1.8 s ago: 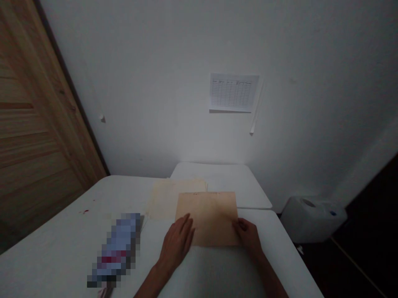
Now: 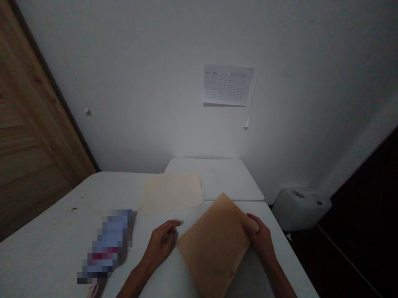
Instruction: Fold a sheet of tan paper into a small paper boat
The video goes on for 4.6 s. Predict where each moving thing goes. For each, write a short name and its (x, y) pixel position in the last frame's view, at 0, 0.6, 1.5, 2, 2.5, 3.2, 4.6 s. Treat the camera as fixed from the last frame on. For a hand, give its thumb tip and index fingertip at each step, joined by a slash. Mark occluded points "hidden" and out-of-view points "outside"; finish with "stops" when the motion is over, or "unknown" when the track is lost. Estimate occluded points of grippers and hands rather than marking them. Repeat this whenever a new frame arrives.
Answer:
tan paper sheet: (216, 245) (205, 244) (209, 247) (210, 251) (208, 232) (203, 242) (208, 259)
left hand: (176, 230)/(181, 225) (190, 227)/(191, 233) (182, 218)/(176, 207) (189, 216)/(187, 223) (184, 222)/(183, 226) (191, 227)/(193, 223) (194, 227)/(194, 230)
right hand: (245, 225)/(247, 216) (226, 215)/(228, 205) (224, 228)/(223, 228) (232, 221)/(225, 225) (230, 221)/(225, 214) (214, 227)/(217, 211) (209, 233)/(212, 220)

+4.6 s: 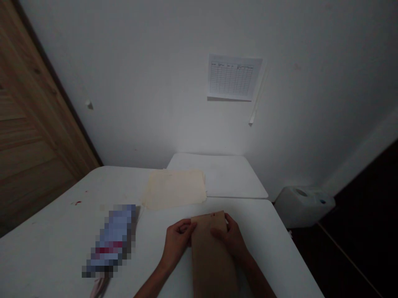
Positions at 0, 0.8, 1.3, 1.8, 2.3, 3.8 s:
left hand: (198, 223)/(197, 225) (197, 222)/(197, 229) (199, 225)/(199, 231) (200, 225)/(200, 232) (199, 224)/(199, 231) (196, 232)/(202, 233)
right hand: (213, 230)/(216, 216) (212, 232)/(216, 217) (215, 225)/(216, 218) (219, 222)/(217, 222) (220, 221)/(217, 223) (219, 224)/(214, 224)

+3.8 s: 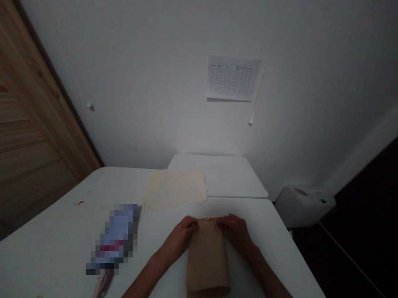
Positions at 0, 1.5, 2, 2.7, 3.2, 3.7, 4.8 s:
left hand: (196, 231)/(203, 232) (195, 249)/(200, 235) (193, 268)/(197, 258) (197, 268)/(198, 250) (212, 244)/(219, 225) (207, 244)/(205, 219) (212, 234)/(217, 222)
right hand: (220, 223)/(215, 224) (226, 262)/(221, 239) (230, 277)/(221, 237) (230, 280)/(218, 225) (229, 279)/(218, 221) unknown

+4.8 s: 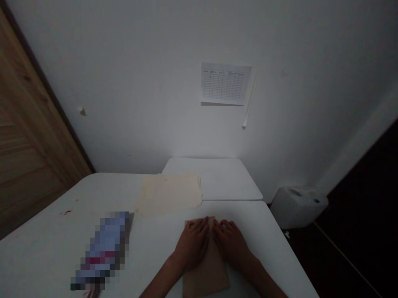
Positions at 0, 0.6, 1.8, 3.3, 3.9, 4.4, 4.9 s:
tan paper sheet: (206, 257) (205, 256) (206, 257) (203, 256) (199, 251) (201, 251) (202, 243)
left hand: (207, 240)/(212, 227) (211, 245)/(213, 227) (206, 245)/(211, 226) outside/(194, 246) (174, 284)/(188, 240) (176, 270)/(185, 239) (179, 241)/(181, 237)
right hand: (216, 237)/(211, 230) (227, 281)/(222, 277) (213, 234)/(208, 222) (212, 238)/(209, 220) (217, 235)/(213, 218) (220, 225)/(221, 226) (224, 223)/(225, 225)

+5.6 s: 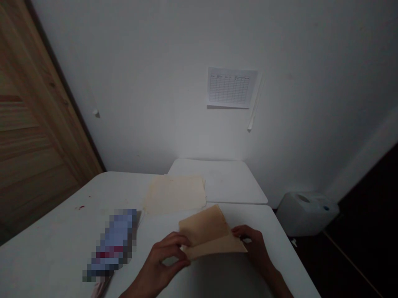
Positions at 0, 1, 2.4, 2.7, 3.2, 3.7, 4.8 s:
tan paper sheet: (208, 234) (206, 231) (204, 237) (205, 237) (208, 239) (208, 237) (208, 243)
left hand: (189, 263)/(187, 267) (176, 257)/(177, 232) (178, 260)/(193, 255) (184, 263)/(193, 261) (191, 261)/(193, 265) (195, 240)/(190, 252) (197, 241)/(200, 232)
right hand: (237, 239)/(235, 239) (236, 241)/(234, 227) (223, 243)/(217, 242) (224, 253)/(218, 248) (228, 247)/(223, 246) (225, 236)/(225, 227) (220, 233)/(220, 224)

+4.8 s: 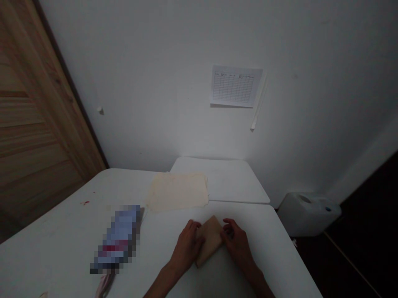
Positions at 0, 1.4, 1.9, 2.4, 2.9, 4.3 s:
tan paper sheet: (210, 240) (209, 259) (213, 262) (215, 264) stops
left hand: (199, 238)/(202, 230) (203, 231)/(203, 231) (206, 233)/(205, 235) (205, 233)/(208, 233) (206, 233)/(208, 236) (207, 234)/(206, 244)
right hand: (222, 231)/(222, 222) (215, 236)/(214, 220) (215, 233)/(216, 221) (216, 232)/(216, 223) (215, 232)/(215, 231) (215, 235)/(217, 233)

